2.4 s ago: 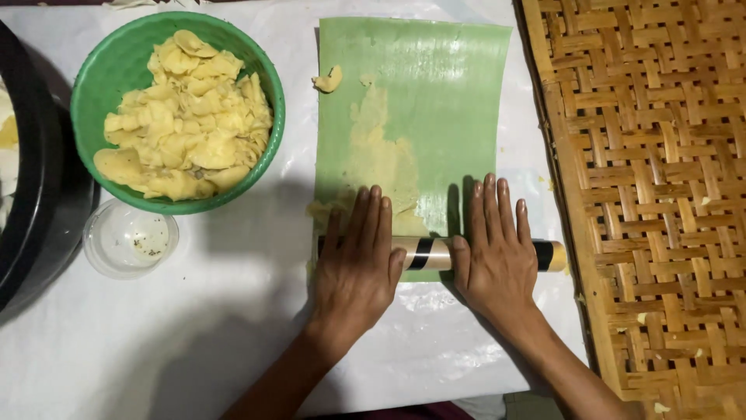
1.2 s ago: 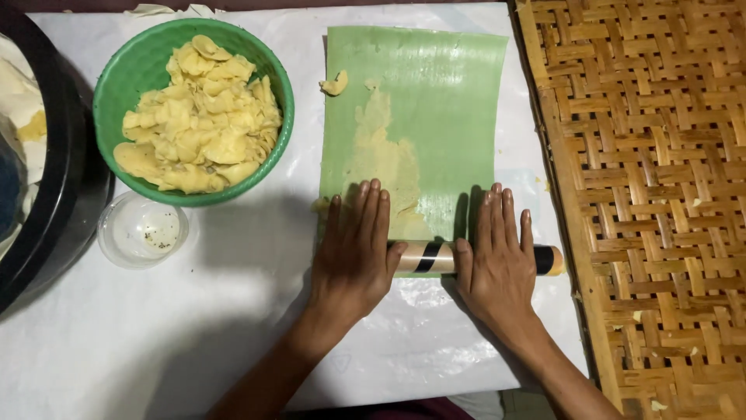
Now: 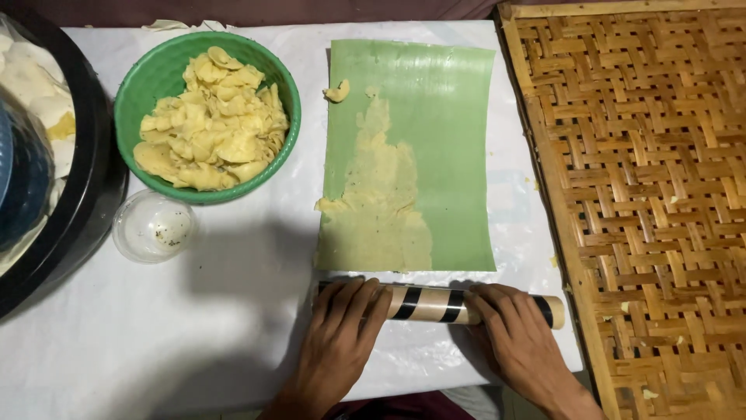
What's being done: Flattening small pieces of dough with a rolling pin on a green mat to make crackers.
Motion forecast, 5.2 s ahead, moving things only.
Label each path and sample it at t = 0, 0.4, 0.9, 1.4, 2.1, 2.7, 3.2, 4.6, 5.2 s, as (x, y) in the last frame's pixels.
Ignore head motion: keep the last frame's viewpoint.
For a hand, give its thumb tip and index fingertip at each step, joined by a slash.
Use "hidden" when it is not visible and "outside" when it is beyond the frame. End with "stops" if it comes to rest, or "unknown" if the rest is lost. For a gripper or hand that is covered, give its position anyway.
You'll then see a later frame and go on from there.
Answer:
wooden rolling pin with black stripes: (438, 304) (410, 254) (408, 237) (413, 241) (411, 284) (379, 295) (392, 328) (352, 246) (371, 273)
small yellow dough piece: (338, 92) (338, 92) (338, 92) (338, 92) (338, 92) (338, 92) (338, 92) (474, 123) (488, 130)
left hand: (363, 314)/(388, 290) (344, 267)/(369, 236) (387, 247)/(363, 198) (386, 244)/(368, 199) (363, 297)/(363, 280) (341, 327)/(322, 299) (371, 340)/(372, 334) (366, 269)/(354, 256) (384, 294)/(377, 278)
right hand: (485, 322)/(472, 291) (437, 271)/(429, 235) (436, 244)/(447, 198) (438, 249)/(450, 203) (448, 306)/(444, 276) (457, 284)/(466, 264) (423, 262)/(413, 252) (486, 123)/(479, 132) (491, 131)/(498, 138)

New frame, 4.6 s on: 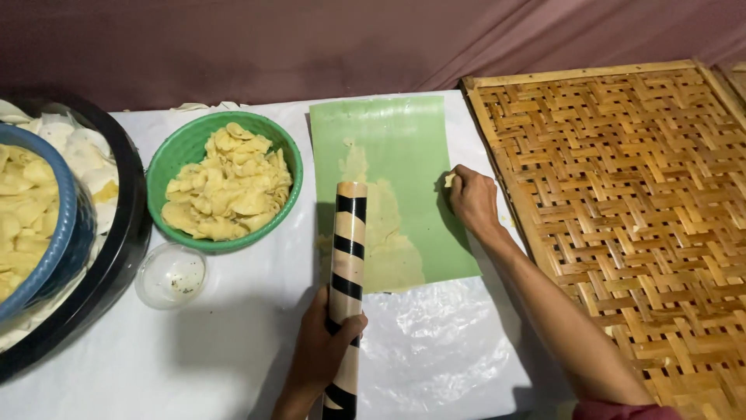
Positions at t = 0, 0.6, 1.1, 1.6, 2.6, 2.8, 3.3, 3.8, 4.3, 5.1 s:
wooden rolling pin with black stripes: (346, 297) (365, 322) (384, 316) (371, 305) (358, 268) (369, 250) (402, 243) (419, 266) (418, 278) (412, 251)
small white light bulb: hidden hidden outside outside (569, 209) stops
small yellow dough piece: (450, 180) (459, 187) (468, 194) stops
thin yellow dough scrap: hidden hidden hidden hidden hidden hidden (422, 258) hidden hidden (418, 284)
left hand: (360, 319)/(349, 308) (379, 343)/(371, 328) (398, 333)/(388, 322) (386, 325)/(379, 314) (372, 290)/(353, 265) (382, 280)/(362, 247) (395, 275)/(390, 232) (408, 276)/(420, 244) (409, 291)/(420, 263) (416, 221)/(402, 182)
right hand: (461, 179)/(456, 187) (467, 186)/(474, 191) (488, 207)/(491, 176) outside (539, 206)/(564, 196) (451, 257)/(441, 244) (425, 272)/(426, 257) (450, 305)/(444, 293) (445, 271)/(452, 232) (444, 204)/(460, 169)

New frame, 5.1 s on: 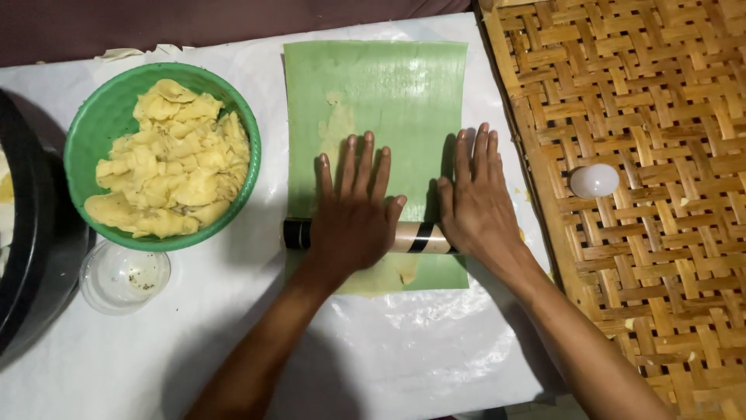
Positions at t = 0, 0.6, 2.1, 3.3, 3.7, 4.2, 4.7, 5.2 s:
wooden rolling pin with black stripes: (400, 237) (397, 226) (400, 253) (400, 329) (401, 351) (402, 354) (391, 338) (398, 277)
thin yellow dough scrap: (407, 275) (407, 275) (407, 275) hidden (403, 340) (413, 297) (409, 285) hidden
left hand: (404, 202)/(387, 151) (399, 213)/(378, 166) (377, 223)/(359, 171) (360, 354)/(359, 333) (358, 363)/(359, 349) (359, 364)/(361, 352) (369, 343)/(370, 317) (383, 284)/(368, 244)
right hand: (441, 178)/(463, 130) (459, 136)/(468, 111) (411, 208)/(443, 161) (451, 343)/(432, 317) (429, 345)/(415, 320) (420, 297)/(417, 288) (450, 292)/(448, 277) (448, 244)/(455, 201)

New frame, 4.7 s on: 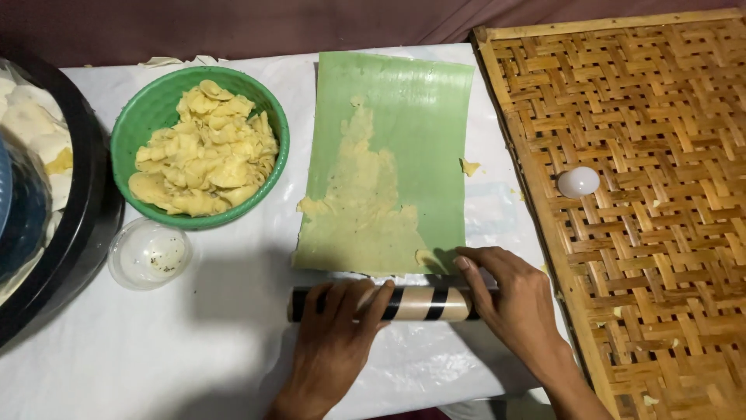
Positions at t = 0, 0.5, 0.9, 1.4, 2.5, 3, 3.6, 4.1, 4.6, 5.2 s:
wooden rolling pin with black stripes: (408, 303) (413, 255) (414, 249) (416, 254) (419, 310) (422, 314) (428, 255) (430, 237) (428, 236) (432, 261)
small yellow dough piece: (469, 167) (469, 167) (469, 167) (469, 167) (474, 170) (437, 264) (440, 262) (443, 260) (443, 260) hidden
left hand: (387, 311)/(390, 281) (399, 260)/(386, 222) (399, 244)/(387, 206) (400, 261)/(388, 216) (373, 323)/(384, 315) (395, 334)/(390, 303) (403, 268)/(409, 239) (410, 219)/(399, 182) (410, 211)/(401, 169) (412, 260)/(402, 219)
right hand: (462, 261)/(459, 251) (458, 226)/(464, 188) (455, 225)/(469, 180) (459, 239)/(479, 196) (477, 172)/(472, 156) (440, 262)/(452, 268) (473, 234)/(483, 238) (477, 196)/(495, 155) (466, 192)/(492, 158) (477, 241)/(490, 200)

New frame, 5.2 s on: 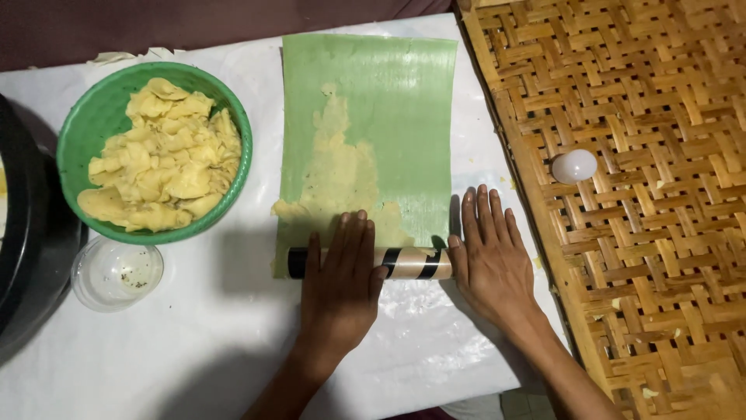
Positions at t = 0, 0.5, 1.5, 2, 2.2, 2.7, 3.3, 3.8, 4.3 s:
wooden rolling pin with black stripes: (406, 262) (404, 220) (391, 249) (390, 280) (395, 293) (402, 321) (385, 341) (383, 338) (385, 331)
left hand: (384, 263)/(371, 221) (388, 173)/(363, 136) (382, 263)/(383, 232) (369, 272)/(355, 229) (373, 303)/(360, 258) (346, 342)/(367, 328) (340, 359)/(343, 367) (338, 356)/(340, 361) (361, 346)/(351, 323)
right hand: (453, 238)/(467, 194) (465, 148)/(475, 129) (427, 192)/(447, 176) (434, 256)/(449, 210) (436, 285)/(455, 237) (439, 340)/(453, 302) (410, 297)/(418, 294) (403, 306)/(411, 309) (438, 253)/(440, 250)

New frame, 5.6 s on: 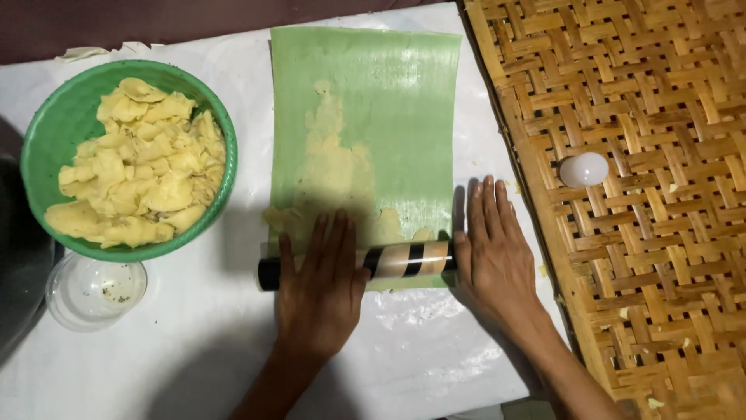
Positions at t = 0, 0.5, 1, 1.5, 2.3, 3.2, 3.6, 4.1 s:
wooden rolling pin with black stripes: (385, 262) (385, 223) (380, 243) (386, 265) (389, 318) (355, 350) (325, 348) (300, 322)
green leaf mat: (362, 157) (362, 157) (362, 157) (362, 157) (362, 157) (367, 169) (362, 160) (388, 166)
left hand: (370, 261)/(354, 216) (371, 192)/(352, 151) (394, 265)/(386, 224) (384, 231)/(358, 185) (364, 336)/(366, 303) (340, 354)/(343, 330) (314, 371)/(292, 342) (302, 350)/(272, 322)
right hand: (458, 226)/(474, 182) (457, 158)/(480, 122) (469, 162)/(477, 141) (449, 205)/(465, 168) (462, 334)/(476, 291) (267, 205)/(275, 197) (290, 176)/(259, 163) (351, 73)/(337, 41)

